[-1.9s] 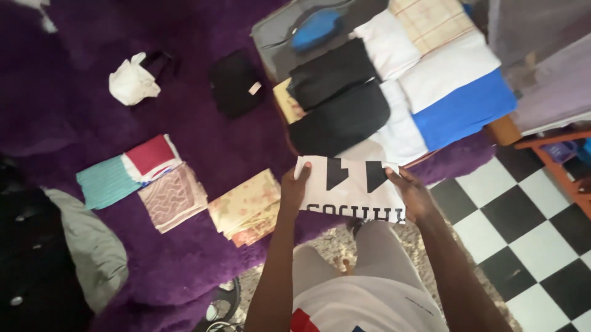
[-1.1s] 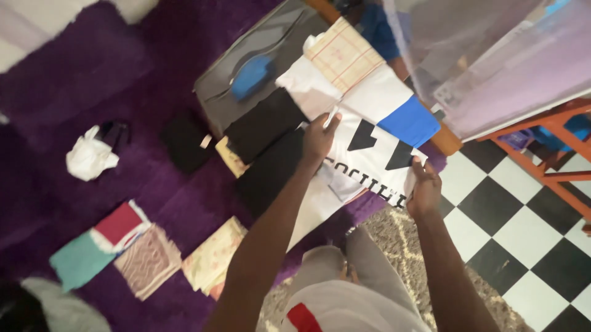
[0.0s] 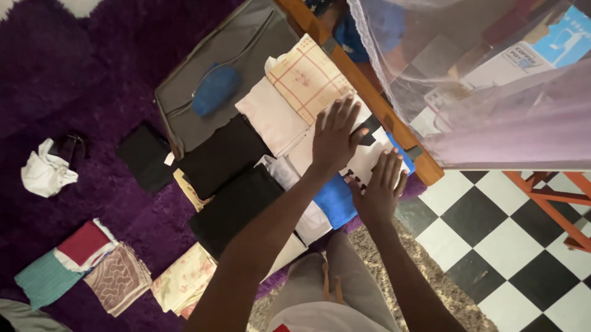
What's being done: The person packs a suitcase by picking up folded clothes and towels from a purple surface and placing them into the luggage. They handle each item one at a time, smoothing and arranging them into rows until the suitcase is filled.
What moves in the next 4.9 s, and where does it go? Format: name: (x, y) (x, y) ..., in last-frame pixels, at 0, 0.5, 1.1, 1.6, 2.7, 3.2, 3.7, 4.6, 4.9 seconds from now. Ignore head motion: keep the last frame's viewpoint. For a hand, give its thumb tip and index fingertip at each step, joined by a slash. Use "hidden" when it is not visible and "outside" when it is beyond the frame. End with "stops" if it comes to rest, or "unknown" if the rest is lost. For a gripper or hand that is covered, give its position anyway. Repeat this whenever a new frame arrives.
white jersey with black number 11: (371, 148) (367, 144) (373, 158) (397, 156) (361, 148) (366, 144) (353, 148) stops
left hand: (366, 129)/(360, 103) (335, 123)/(314, 110) (356, 151)/(350, 134) (348, 182)/(354, 163) (341, 101)/(336, 94) (360, 131)/(350, 103) (162, 244)/(182, 209) (128, 299)/(136, 291) (125, 283)/(131, 277)
right hand: (352, 179)/(390, 155) (362, 170)/(401, 151) (357, 151)/(328, 107) (394, 153)/(404, 124) (384, 175)/(383, 176) (348, 174)/(382, 154) (235, 208)/(236, 196) (95, 265)/(103, 275) (112, 265)/(119, 273)

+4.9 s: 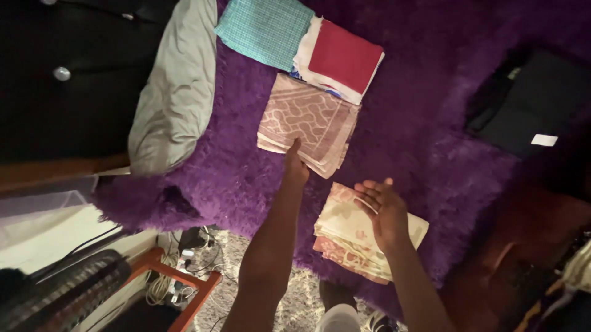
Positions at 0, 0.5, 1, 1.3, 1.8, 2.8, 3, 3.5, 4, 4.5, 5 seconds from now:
pink patterned towel: (308, 124) (310, 147) outside outside outside outside outside outside outside outside outside
left hand: (298, 140)/(301, 136) (318, 158)/(307, 139) outside outside outside outside outside outside outside outside outside
right hand: (392, 181)/(368, 184) (395, 183)/(380, 183) outside/(509, 326) outside outside outside outside outside outside outside outside

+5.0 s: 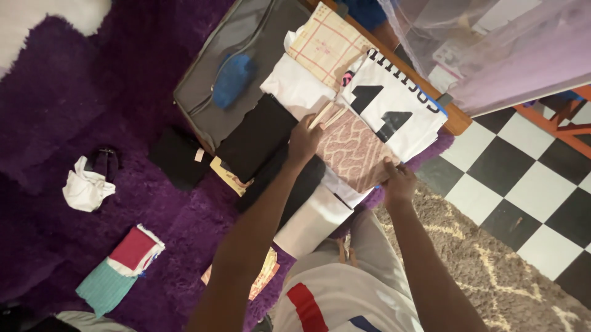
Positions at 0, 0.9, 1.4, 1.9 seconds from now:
pink patterned towel: (353, 148) (344, 143) (346, 145) (328, 150)
left hand: (321, 126)/(318, 116) (348, 138)/(342, 113) (349, 139)/(344, 113) (229, 222)/(243, 190)
right hand: (388, 159)/(389, 160) (337, 176)/(380, 150) (346, 176)/(383, 151) (415, 158)/(376, 150)

